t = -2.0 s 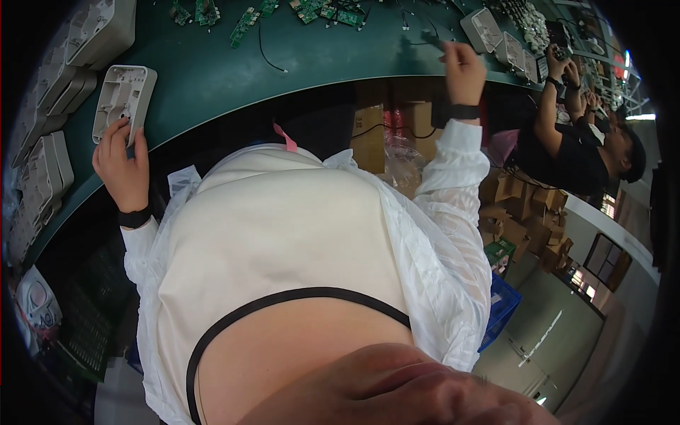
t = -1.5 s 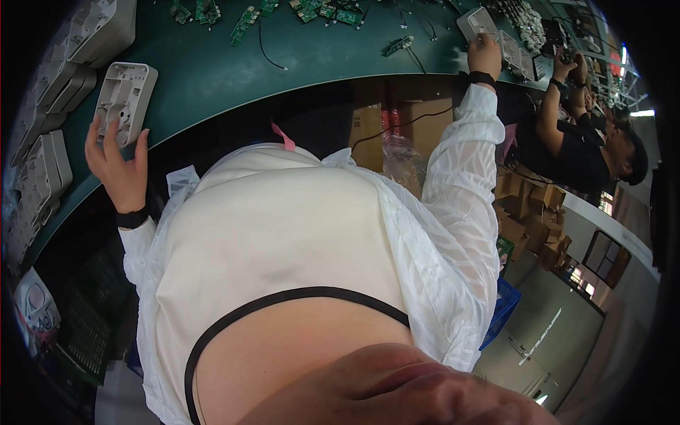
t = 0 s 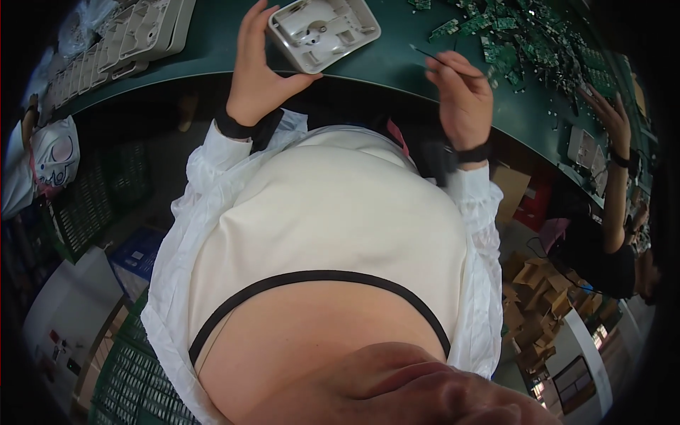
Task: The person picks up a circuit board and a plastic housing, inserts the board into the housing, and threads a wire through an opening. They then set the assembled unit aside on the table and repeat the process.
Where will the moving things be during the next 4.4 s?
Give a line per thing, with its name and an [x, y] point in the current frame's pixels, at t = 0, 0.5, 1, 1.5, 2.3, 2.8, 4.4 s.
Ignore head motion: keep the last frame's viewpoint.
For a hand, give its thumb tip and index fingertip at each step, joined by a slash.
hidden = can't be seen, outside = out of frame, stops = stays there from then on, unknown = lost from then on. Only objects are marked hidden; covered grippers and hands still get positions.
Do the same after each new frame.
white plastic housing: [324, 30] [322, 36] [319, 37] [324, 29] [328, 28] [331, 32] [565, 138]
green circuit board with black wire: [489, 78] [397, 11] [388, 6] [341, 14] [340, 50] [338, 75] hidden
left hand: [316, 68]/[282, 1] [330, 81]/[280, 9] [331, 77]/[284, 7] [324, 80]/[293, 12] [317, 73]/[287, 11] [326, 80]/[289, 15] [323, 43]/[327, 2]
right hand: [449, 73]/[449, 63] [345, 47]/[341, 34] [339, 46]/[337, 33] [343, 48]/[341, 35] [355, 59]/[353, 44] [345, 89]/[351, 75] [558, 156]/[559, 150]

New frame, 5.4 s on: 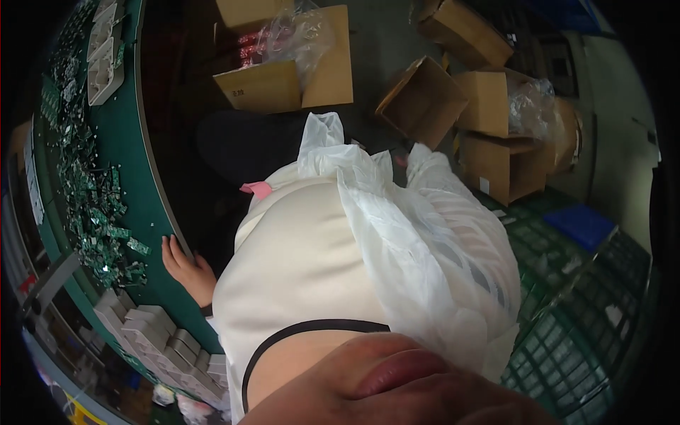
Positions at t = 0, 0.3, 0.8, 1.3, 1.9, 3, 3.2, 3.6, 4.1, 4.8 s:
white plastic housing: hidden hidden hidden hidden [133, 307] [137, 286] [154, 265] [163, 258] [164, 257] [162, 264]
green circuit board with black wire: hidden hidden hidden hidden hidden [155, 185] [137, 176] [121, 178] [136, 214] [160, 222]
empty brown cardboard box: [423, 101] [474, 130] [462, 33] outside hidden hidden hidden hidden hidden hidden
left hand: [199, 239]/[176, 218] [195, 228]/[178, 203] [194, 237]/[178, 211] [198, 229]/[181, 208] [186, 264]/[160, 272] [165, 284]/[156, 284] [187, 268]/[178, 267] [198, 263]/[172, 262] [201, 249]/[160, 265] [197, 256]/[160, 266]
right hand: [423, 140]/[428, 141] [437, 134]/[442, 136] [460, 73]/[464, 76] [429, 35]/[430, 47] outside [146, 178]/[149, 180] [134, 169]/[130, 174] [143, 197]/[141, 201] [171, 245]/[169, 239] [177, 246]/[172, 247]

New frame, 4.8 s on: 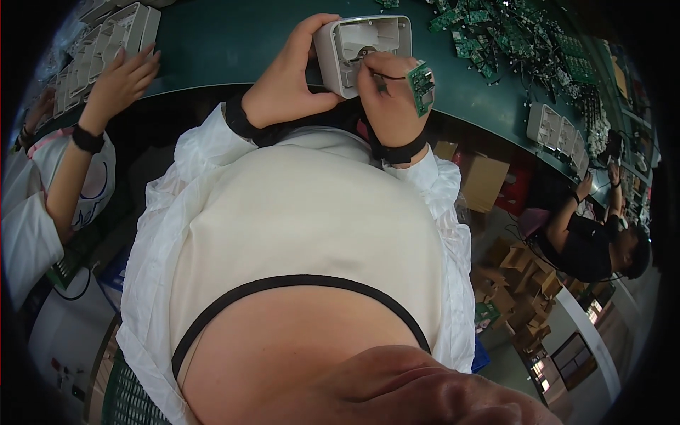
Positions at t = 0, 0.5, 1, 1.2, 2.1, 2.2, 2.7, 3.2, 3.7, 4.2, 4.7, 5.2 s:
white plastic housing: [364, 53] [361, 54] [360, 54] [362, 62] [356, 63] [356, 61] [506, 126] [529, 120] [535, 124] stops
white plastic housing: hidden hidden hidden hidden [210, 14] [210, 14] [210, 14] [207, 6] [316, 26] [333, 40] stops
green circuit board with black wire: [421, 87] [432, 82] [411, 72] [385, 72] [356, 107] [351, 107] hidden hidden hidden hidden hidden hidden
green circuit board with black wire: hidden hidden hidden hidden hidden hidden hidden hidden hidden hidden [495, 29] [441, 5]
left hand: [340, 93]/[336, 20] [340, 92]/[341, 14] [331, 89]/[328, 9] [337, 97]/[319, 23] [327, 101]/[323, 28] [326, 103]/[321, 30] [228, 31]/[198, 3] [228, 37]/[213, 30] [297, 77]/[289, 69] [313, 85]/[306, 77] [311, 81]/[294, 14] [311, 86]/[291, 13]
right hand: [364, 69]/[365, 62] [370, 75]/[374, 58] [419, 73]/[414, 57] [396, 78]/[388, 61] [361, 97]/[359, 85] [360, 98]/[353, 87] [481, 149]/[479, 143] [515, 139]/[514, 130] [508, 61]/[507, 52] [483, 81]/[484, 75] [529, 46]/[532, 41] [480, 21]/[479, 17]

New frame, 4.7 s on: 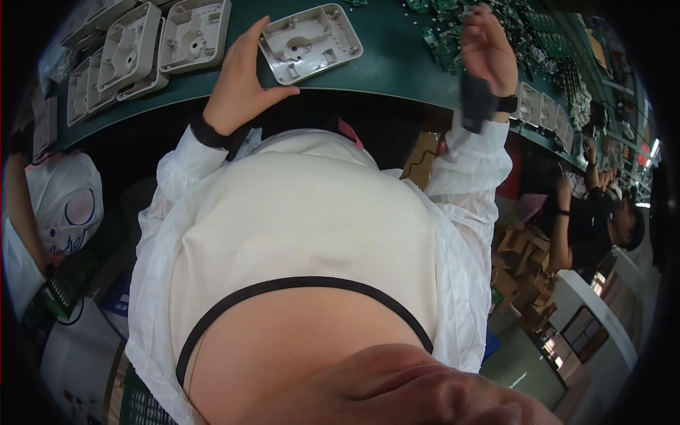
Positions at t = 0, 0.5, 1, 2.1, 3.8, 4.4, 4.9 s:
white plastic housing: [310, 44] [308, 45] [305, 46] [321, 55] [322, 63] [447, 111] [454, 82]
green circuit board with black wire: [467, 15] outside [373, 31] [360, 53] [327, 108] [436, 145] [445, 111]
green circuit board with black wire: hidden hidden hidden hidden [437, 65] [468, 65] [441, 39]
left hand: [293, 86]/[271, 20] [293, 90]/[269, 19] [305, 84]/[270, 14] [305, 97]/[291, 24] [308, 111]/[291, 28] [427, 68]/[438, 64] [416, 32]/[425, 28]
right hand: [502, 28]/[504, 22] [452, 9]/[451, 5] [322, 57]/[321, 47] [374, 47]/[380, 36] [330, 102]/[332, 89] [442, 141]/[446, 135] [450, 108]/[452, 102]

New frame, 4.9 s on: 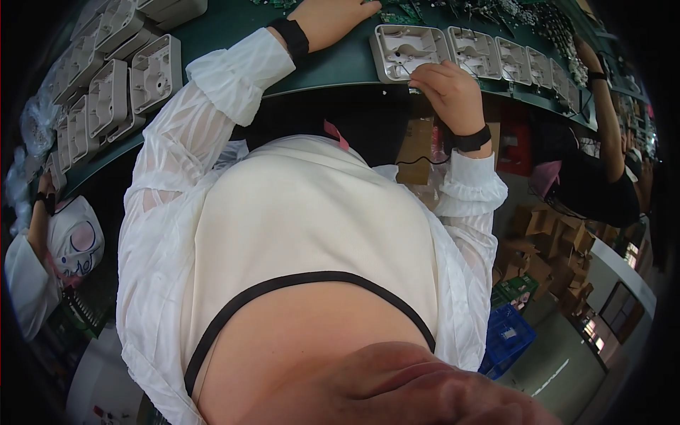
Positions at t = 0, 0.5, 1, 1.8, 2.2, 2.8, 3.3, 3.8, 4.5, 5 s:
white plastic housing: [155, 72] [155, 72] [155, 72] [258, 49] [265, 49] [258, 57] [254, 66] [264, 71] [287, 64] [293, 56]
green circuit board with black wire: [414, 89] [422, 77] [434, 79] stops
green circuit board with black wire: [358, 9] outside [283, 59] [316, 90] [281, 83] [248, 102] [250, 118] [258, 119] [301, 99] [311, 96]
left hand: [356, 15]/[367, 8] outside [208, 86]/[192, 57] [248, 94]/[240, 91] [247, 90]/[229, 51] [242, 95]/[202, 37] [249, 106]/[202, 43] [255, 112]/[218, 44] [286, 101]/[250, 37] [286, 102]/[258, 38]
right hand: [416, 83]/[416, 76] [386, 50]/[382, 31] [304, 28]/[298, 16] [335, 51]/[336, 42] [300, 52]/[299, 42] [276, 61]/[270, 54] [267, 79]/[265, 73] [275, 75]/[272, 67] [307, 64]/[309, 57] [306, 70]/[308, 63]

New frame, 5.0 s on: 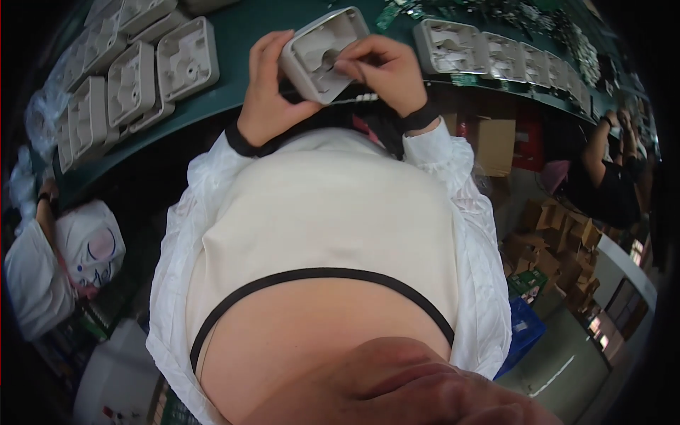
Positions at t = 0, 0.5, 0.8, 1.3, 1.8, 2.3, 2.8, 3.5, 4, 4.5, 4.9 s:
white plastic housing: [325, 54] [332, 48] [333, 43] [330, 38] [322, 41] [329, 51] [326, 47] [329, 47] [330, 49] [359, 58] [398, 87]
green circuit board with black wire: [354, 99] [345, 103] [344, 103] [336, 95] [327, 96] [334, 92] [341, 89] [323, 88] [322, 90] hidden hidden
left hand: [320, 102]/[292, 35] [312, 90]/[297, 22] [309, 86]/[307, 14] [303, 78]/[308, 11] [306, 83]/[304, 16] [308, 88]/[307, 21] [309, 90]/[294, 24] [310, 92]/[292, 26] [305, 97]/[285, 27] [295, 73]/[301, 25] [379, 47]/[371, 38]
right hand: [339, 69]/[342, 63] [331, 74]/[334, 69] [332, 74]/[334, 66] [336, 60]/[335, 55] [334, 62]/[327, 56] [344, 70]/[337, 59] [349, 89]/[346, 66] [344, 91]/[343, 77] [340, 88]/[336, 71] [366, 102]/[364, 92] [402, 127]/[401, 118]

